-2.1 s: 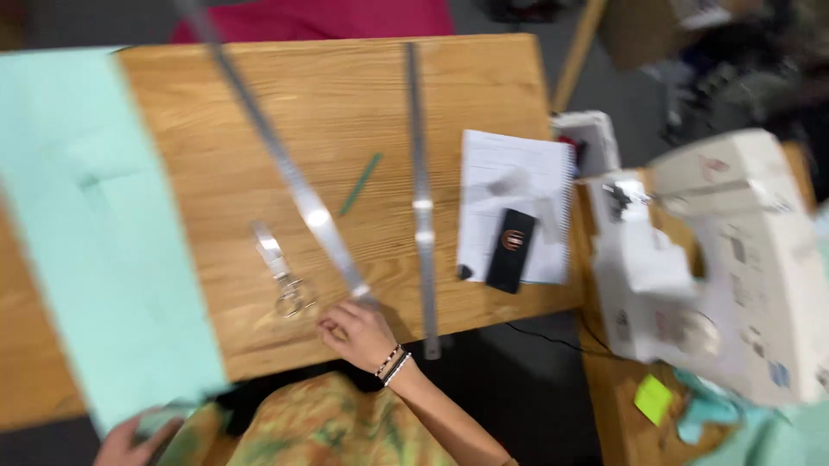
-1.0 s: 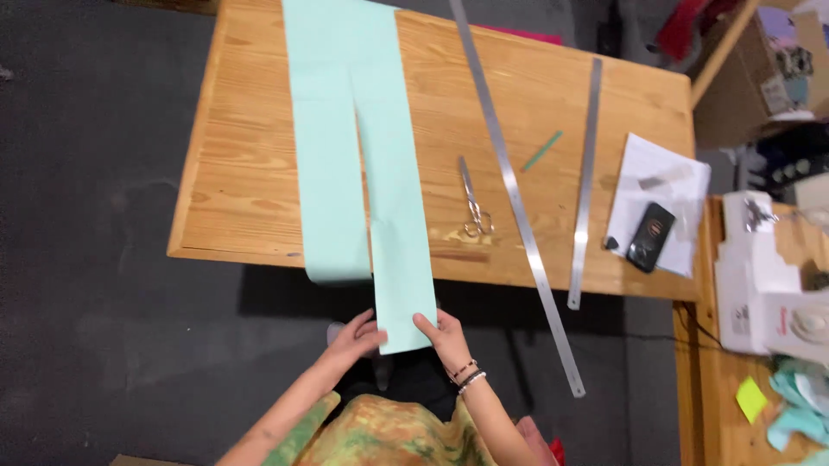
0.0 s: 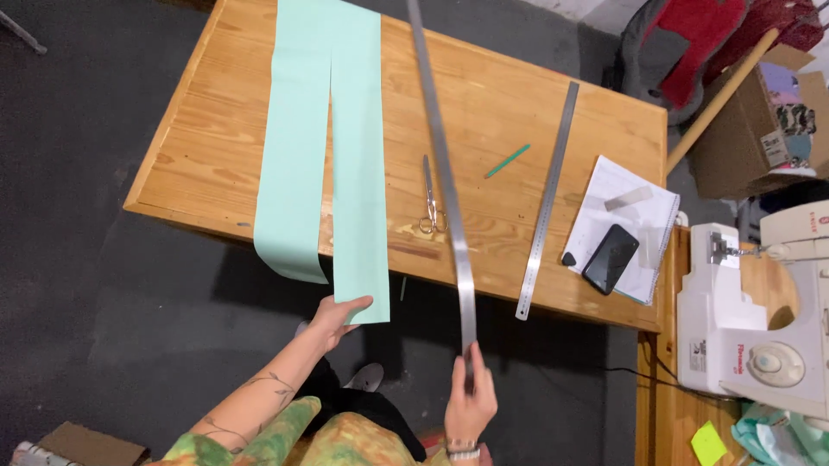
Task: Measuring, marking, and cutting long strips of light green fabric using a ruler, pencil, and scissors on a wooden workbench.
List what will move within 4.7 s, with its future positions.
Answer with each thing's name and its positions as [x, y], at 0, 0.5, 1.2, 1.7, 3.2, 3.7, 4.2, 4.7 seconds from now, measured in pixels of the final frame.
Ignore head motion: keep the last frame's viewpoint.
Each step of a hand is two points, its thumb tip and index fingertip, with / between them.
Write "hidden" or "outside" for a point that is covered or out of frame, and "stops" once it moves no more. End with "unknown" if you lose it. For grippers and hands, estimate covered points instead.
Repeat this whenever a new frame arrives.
long steel ruler: [448, 189] [369, 230] [368, 255] [371, 259] stops
light green fabric with a slit: [326, 149] [326, 141] [324, 167] [336, 198] [337, 226] stops
right hand: [461, 362]/[475, 345] [387, 432]/[400, 410] [355, 417]/[387, 404] [373, 326]/[385, 314] [378, 327]/[386, 326] stops

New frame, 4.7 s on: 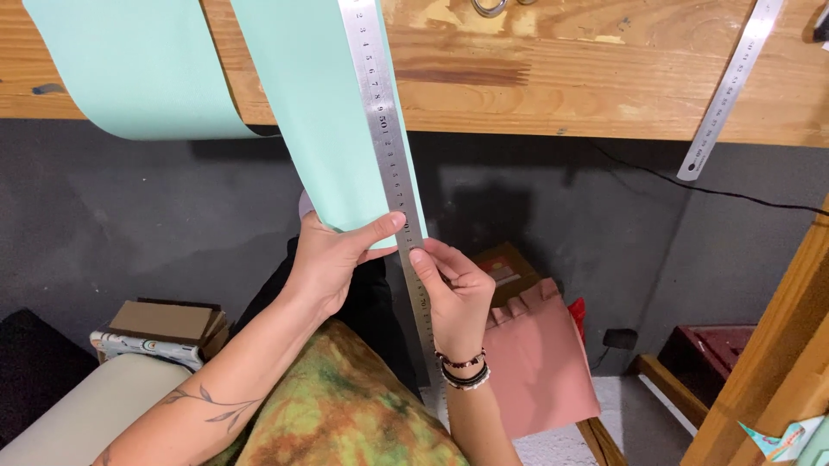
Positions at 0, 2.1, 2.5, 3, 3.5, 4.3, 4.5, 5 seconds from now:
long steel ruler: [383, 120] hidden hidden hidden [429, 33] [379, 43] [377, 38] [268, 137]
green pencil: hidden hidden hidden hidden outside [419, 330] [431, 328] [346, 359]
light green fabric with a slit: [275, 71] hidden hidden hidden outside outside outside [72, 33]

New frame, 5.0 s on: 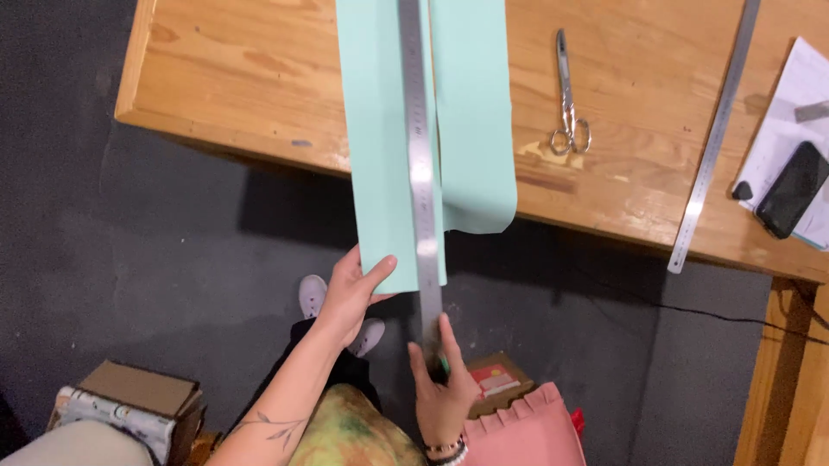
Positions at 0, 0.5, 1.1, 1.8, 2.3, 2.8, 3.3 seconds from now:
long steel ruler: [422, 188] [396, 206] [396, 197] [381, 202] [367, 202] stops
green pencil: [442, 366] [409, 351] [406, 346] [388, 350] [376, 350] stops
light green fabric with a slit: [434, 104] [411, 141] [408, 154] [401, 162] [395, 170] stops
left hand: [392, 256]/[394, 236] [392, 267]/[401, 260] [393, 268]/[403, 267] [369, 260]/[396, 269] [364, 263]/[388, 276] stops
right hand: [415, 348]/[445, 319] [391, 346]/[416, 313] [390, 342]/[413, 310] [374, 345]/[396, 312] [361, 345]/[383, 312] stops

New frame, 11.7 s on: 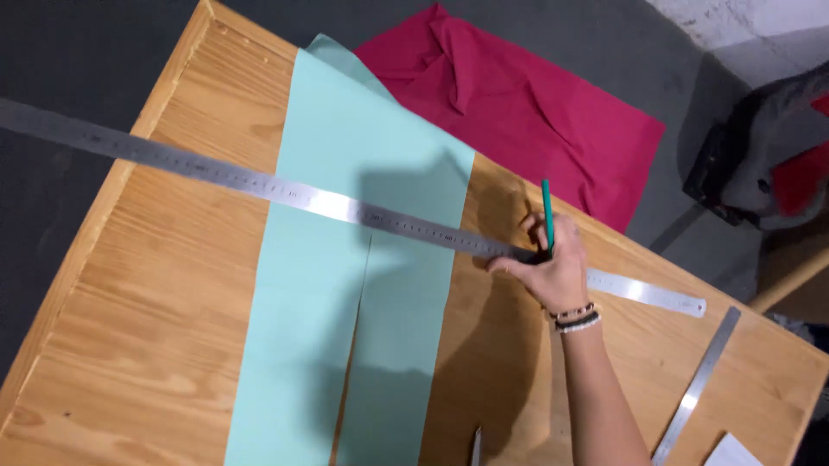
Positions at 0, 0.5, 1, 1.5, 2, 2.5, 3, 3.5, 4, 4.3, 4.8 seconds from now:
green pencil: [548, 220] [547, 233] [555, 238] [558, 236] [557, 235] [556, 235] [585, 221] [533, 216] [526, 216] [506, 213] [341, 188]
right hand: [486, 262]/[536, 240] [492, 257]/[503, 235] [495, 251]/[509, 234] [495, 251]/[511, 237] [493, 252]/[516, 248] [494, 252]/[512, 239] [540, 248]/[543, 243] [497, 219]/[503, 217] [491, 219]/[496, 217] [469, 218]/[472, 215] [314, 194]/[311, 188]

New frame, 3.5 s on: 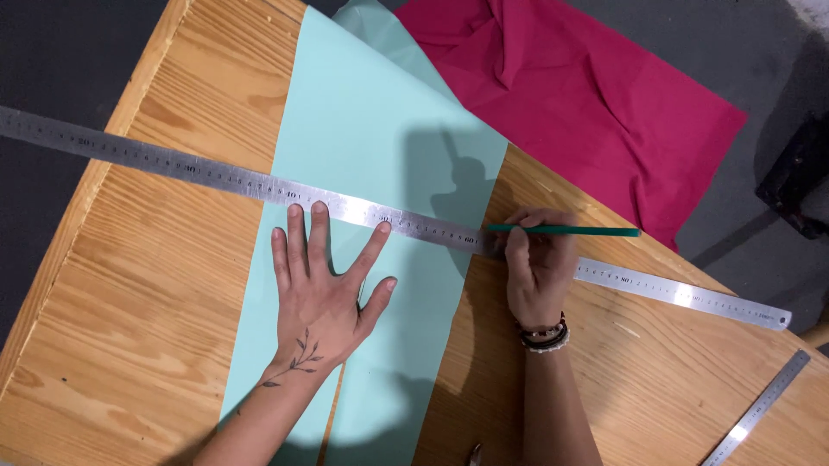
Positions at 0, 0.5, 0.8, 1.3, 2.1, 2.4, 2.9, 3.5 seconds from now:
long steel ruler: [385, 219] [382, 218] [377, 217] [367, 210] [375, 196] [380, 235] [485, 402] outside
green pencil: [563, 230] [555, 230] [531, 225] [339, 180] [551, 203] [550, 254] outside outside
left hand: [392, 276]/[385, 223] [391, 276]/[384, 224] [391, 275]/[384, 221] [394, 275]/[377, 240] [329, 373]/[319, 329] [330, 435]/[309, 377] [327, 454]/[337, 376] outside
right hand: [519, 229]/[527, 228] [513, 229]/[519, 227] [486, 225]/[490, 222] [308, 184]/[305, 177] [532, 270]/[561, 248] [551, 305]/[563, 305] outside outside

